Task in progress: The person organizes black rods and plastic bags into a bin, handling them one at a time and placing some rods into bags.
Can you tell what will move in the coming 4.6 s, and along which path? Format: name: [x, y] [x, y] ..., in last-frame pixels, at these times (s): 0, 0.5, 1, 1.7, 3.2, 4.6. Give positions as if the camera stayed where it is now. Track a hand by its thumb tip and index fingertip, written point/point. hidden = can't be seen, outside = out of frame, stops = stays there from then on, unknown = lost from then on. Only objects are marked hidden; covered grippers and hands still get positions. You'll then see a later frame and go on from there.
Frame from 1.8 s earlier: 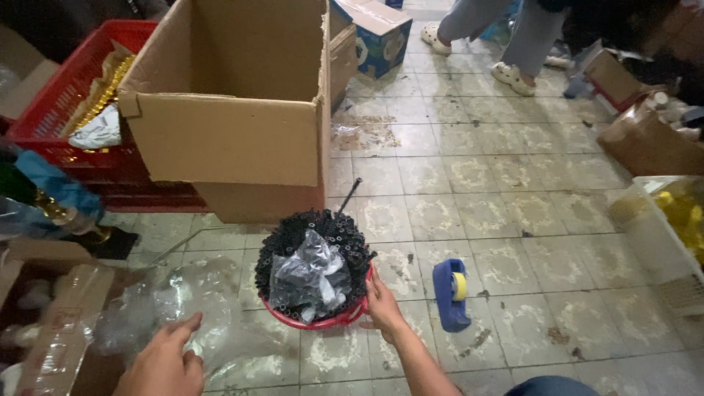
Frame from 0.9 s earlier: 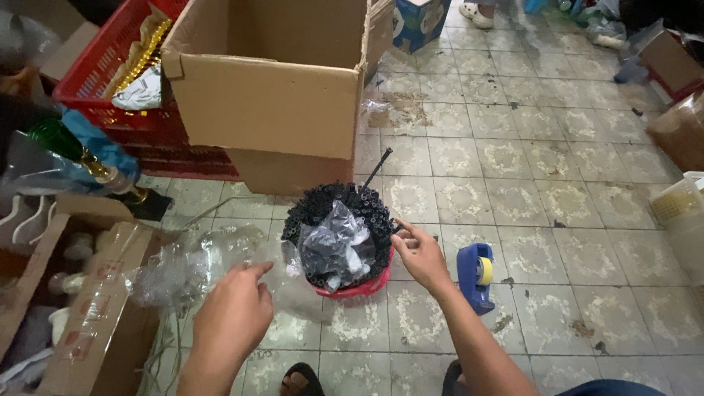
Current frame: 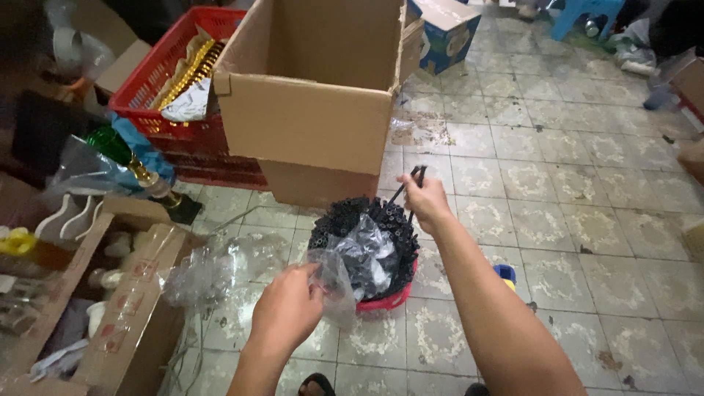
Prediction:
clear plastic bag: [331, 282] [368, 303] [400, 327] [415, 351] [403, 345] hidden
black rod: [416, 196] [535, 207] [539, 315] [458, 365] [415, 356] hidden
black rod: [404, 186] [538, 202] [521, 307] [435, 362] [411, 353] hidden
left hand: [314, 288]/[321, 278] [359, 309]/[355, 284] [401, 341]/[386, 306] [424, 374]/[420, 325] [406, 367]/[406, 323] [379, 317]/[385, 309]
right hand: [404, 174]/[397, 179] [568, 178]/[545, 192] [588, 299]/[563, 297] [434, 373]/[423, 362] [415, 362]/[414, 357] [396, 347]/[396, 344]

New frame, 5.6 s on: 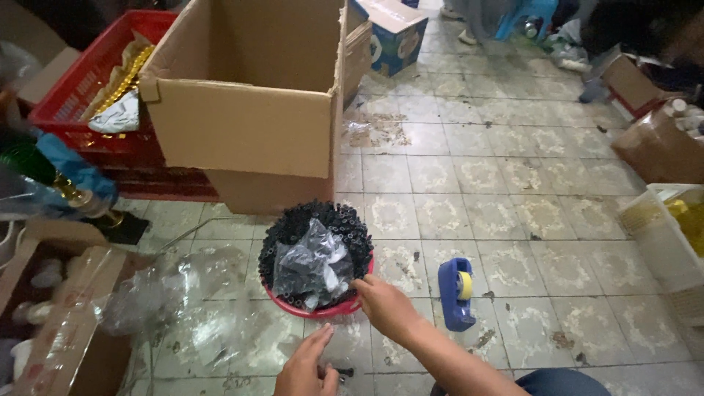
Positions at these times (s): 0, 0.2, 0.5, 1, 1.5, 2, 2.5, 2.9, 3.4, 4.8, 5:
clear plastic bag: [339, 350] [340, 346] [341, 349] [339, 344] [340, 341] [338, 334] [337, 334] [338, 339] [338, 339] [352, 345] [358, 348]
black rod: [342, 373] [343, 367] [343, 368] [341, 364] [344, 359] [346, 352] [347, 354] hidden hidden hidden hidden
black rod: [342, 370] [343, 363] [343, 363] [341, 359] [344, 355] [345, 348] [347, 349] hidden hidden hidden hidden
pair of black rods: hidden hidden hidden [360, 275] [381, 255] [426, 289] [393, 346] [397, 347] [389, 378] [354, 356] [352, 357]
left hand: [329, 367]/[334, 328] [328, 365]/[334, 325] [326, 361]/[331, 322] [327, 357]/[328, 320] [331, 351]/[327, 316] [333, 348]/[328, 314] [336, 350]/[324, 310] [335, 360]/[337, 318] [337, 355]/[333, 312] [343, 368]/[351, 325] [343, 363]/[348, 321]
right hand: [360, 297]/[354, 291] [361, 288]/[356, 281] [362, 284]/[362, 284] [364, 285]/[360, 277] [399, 245]/[401, 235] [485, 280]/[481, 265] [462, 381]/[435, 354] outside/[445, 382] outside [364, 352]/[368, 353] [376, 295]/[373, 301]

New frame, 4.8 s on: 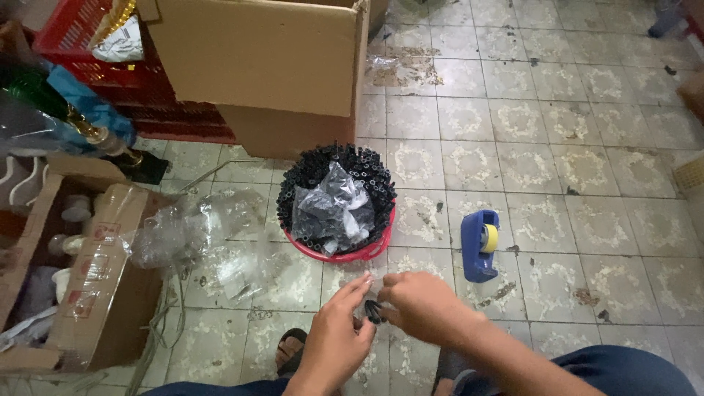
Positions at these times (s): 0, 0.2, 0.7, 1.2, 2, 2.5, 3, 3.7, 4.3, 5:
black rod: hidden hidden hidden hidden hidden [402, 172] [466, 103] [420, 182] [424, 223] [482, 141]
black rod: hidden hidden hidden hidden hidden hidden hidden hidden [401, 189] [456, 133]
left hand: [362, 322]/[372, 280] [362, 316]/[369, 275] [363, 310]/[371, 269] [359, 309]/[369, 267] [359, 305]/[366, 265] [358, 305]/[364, 267] [358, 303]/[364, 264] [362, 302]/[365, 265] [364, 301]/[365, 262] [367, 299]/[367, 263]
right hand: [384, 306]/[388, 307] [400, 251]/[395, 256] [394, 180]/[390, 176] [397, 183]/[390, 185] [403, 180]/[393, 183] [391, 170]/[392, 172] [515, 58]/[506, 60] [408, 181]/[399, 183] [402, 186]/[397, 193] [496, 89]/[476, 108]

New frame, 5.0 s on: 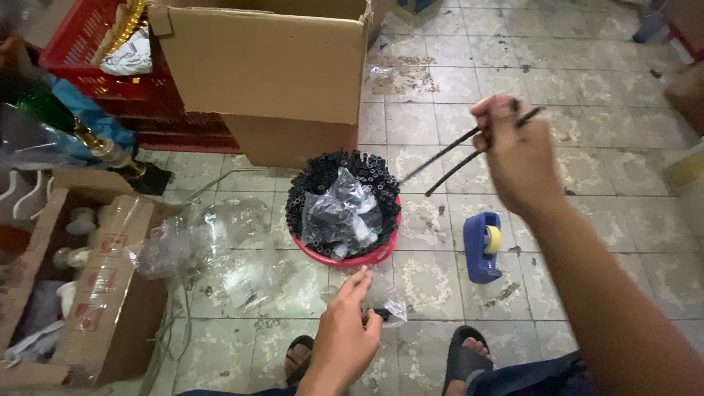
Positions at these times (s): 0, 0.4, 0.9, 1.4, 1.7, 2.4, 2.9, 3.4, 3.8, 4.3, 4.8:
clear plastic bag: [382, 301] [383, 301] [370, 296] [374, 297] [375, 294] [374, 295] [378, 304] [410, 299] [337, 267] [353, 257] [362, 259]
black rod: [482, 152] [522, 248] [486, 302] [403, 319] [391, 306] [377, 308] [375, 304] hidden hidden hidden hidden
black rod: [456, 144] [488, 218] [458, 288] [387, 312] [383, 303] [374, 304] [372, 301] hidden hidden hidden hidden
left hand: [372, 311]/[371, 274] [372, 309]/[367, 274] [357, 305]/[352, 272] [374, 313]/[376, 273] [373, 317]/[379, 275] [371, 316]/[374, 276] [367, 308]/[375, 278] [389, 329]/[381, 273] [378, 294]/[365, 294] [385, 306]/[371, 314] [382, 312]/[373, 285]
right hand: [494, 101]/[475, 119] [570, 215]/[526, 230] [515, 291]/[475, 300] [389, 327]/[393, 325] [380, 314]/[378, 309] [383, 320]/[380, 309] [397, 318]/[380, 260] [418, 266]/[402, 282] [394, 301]/[383, 282] [381, 289]/[383, 283] [382, 294]/[372, 285]

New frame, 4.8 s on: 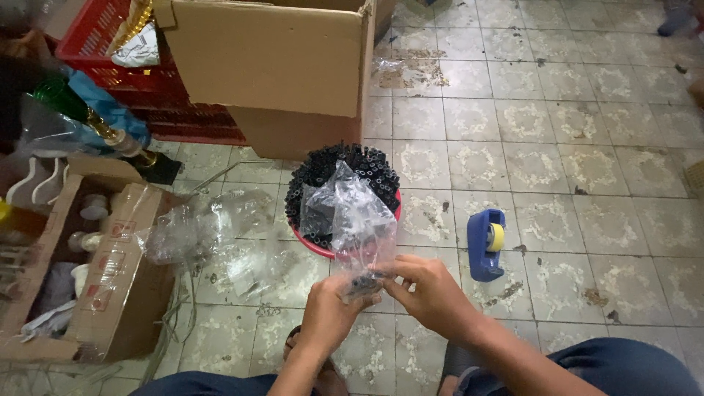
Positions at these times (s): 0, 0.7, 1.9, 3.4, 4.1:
clear plastic bag: [361, 247] [370, 308] [361, 269] [347, 264] [348, 270]
pair of black rods: hidden hidden [377, 233] [453, 244] [433, 259]
left hand: [380, 301]/[372, 275] [368, 288]/[361, 296] [341, 283]/[351, 256] [328, 274]/[335, 252] [331, 278]/[339, 255]
right hand: [379, 282]/[369, 273] [376, 310]/[376, 288] [379, 245]/[373, 234] [455, 234]/[449, 231] [442, 257]/[435, 255]

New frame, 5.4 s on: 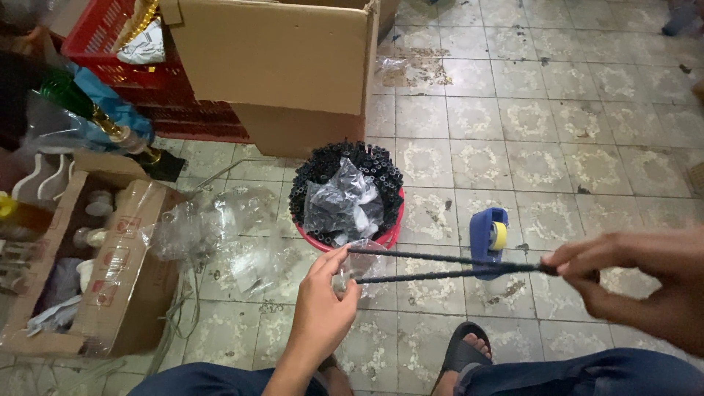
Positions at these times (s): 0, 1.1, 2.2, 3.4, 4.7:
clear plastic bag: [362, 267] [380, 294] [383, 274] [399, 237] [226, 206]
pair of black rods: [451, 266] [378, 296] [374, 276] hidden hidden
left hand: [351, 279]/[349, 247] [374, 301]/[393, 264] [362, 287]/[379, 255] [402, 304]/[344, 225] [308, 241]/[301, 239]
right hand: [563, 285]/[560, 279] [414, 302]/[386, 287] [420, 269]/[397, 238] [437, 234]/[420, 232] [405, 279]/[404, 278]

